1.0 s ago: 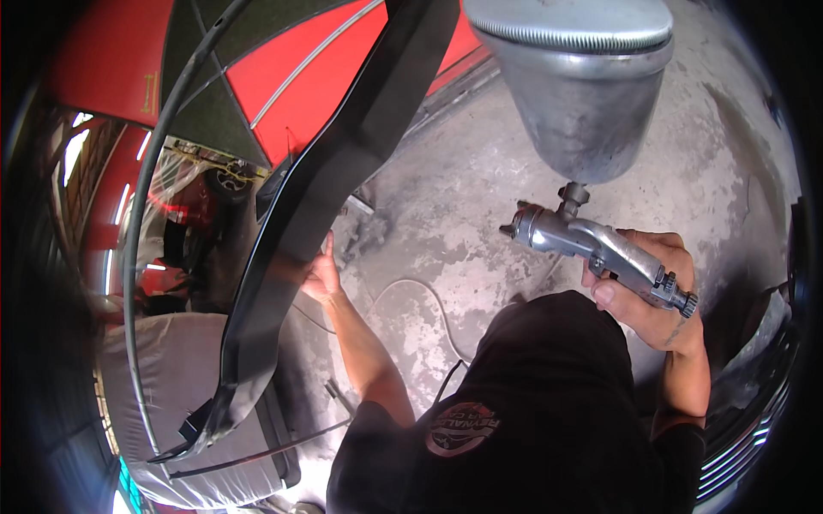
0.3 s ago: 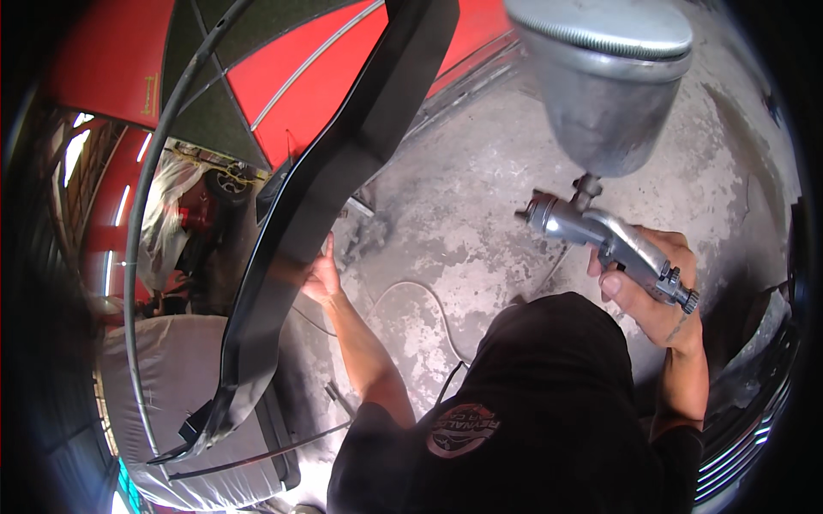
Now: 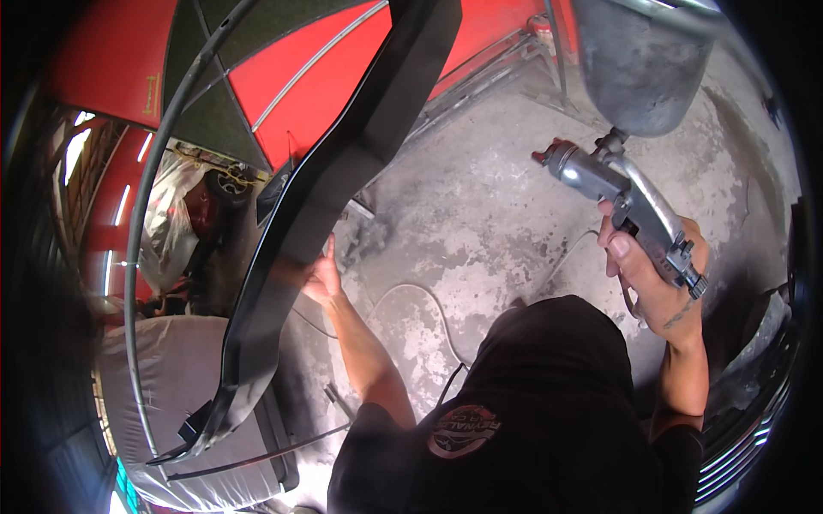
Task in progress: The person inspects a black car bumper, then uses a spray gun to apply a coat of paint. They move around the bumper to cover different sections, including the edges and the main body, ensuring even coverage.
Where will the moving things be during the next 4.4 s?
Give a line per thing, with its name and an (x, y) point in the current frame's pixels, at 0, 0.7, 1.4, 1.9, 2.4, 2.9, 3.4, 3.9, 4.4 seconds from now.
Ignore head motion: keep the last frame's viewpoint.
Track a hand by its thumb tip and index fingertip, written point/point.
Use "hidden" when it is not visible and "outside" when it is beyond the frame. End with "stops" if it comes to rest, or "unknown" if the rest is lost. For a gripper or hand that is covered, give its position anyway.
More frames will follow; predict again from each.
silver spray gun with paint cup: (613, 145) (553, 190) (530, 196) (560, 165) (589, 133) (615, 115) (596, 160) (570, 193) (606, 165)
right hand: (610, 248)/(609, 225) (579, 286)/(575, 239) (561, 292)/(551, 248) (573, 259)/(572, 227) (588, 236)/(589, 214) (611, 210)/(610, 192) (600, 243)/(595, 212) (591, 271)/(580, 241) (610, 232)/(601, 208)

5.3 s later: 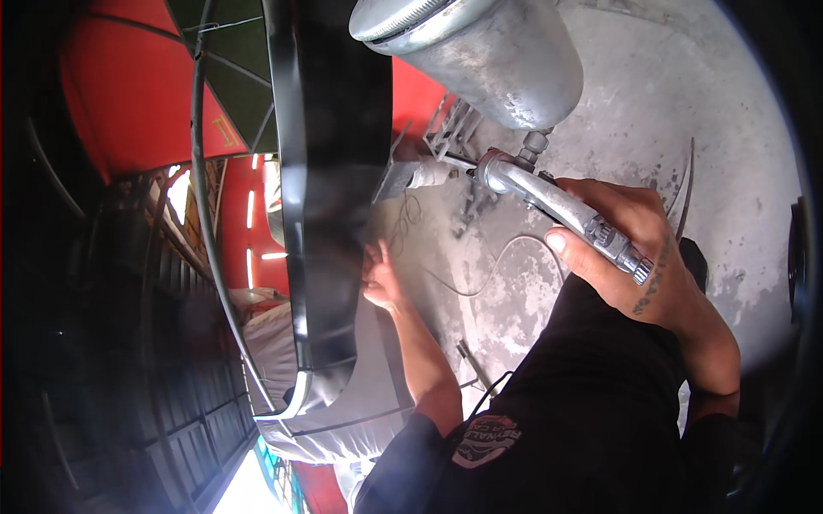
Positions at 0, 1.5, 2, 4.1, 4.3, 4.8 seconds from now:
silver spray gun with paint cup: (535, 143) (466, 256) (471, 250) (381, 299) (389, 245) (374, 279)
right hand: (561, 242)/(555, 198) (495, 350)/(494, 306) (498, 344)/(496, 304) (420, 372)/(405, 340) (426, 340)/(423, 304) (411, 362)/(400, 328)

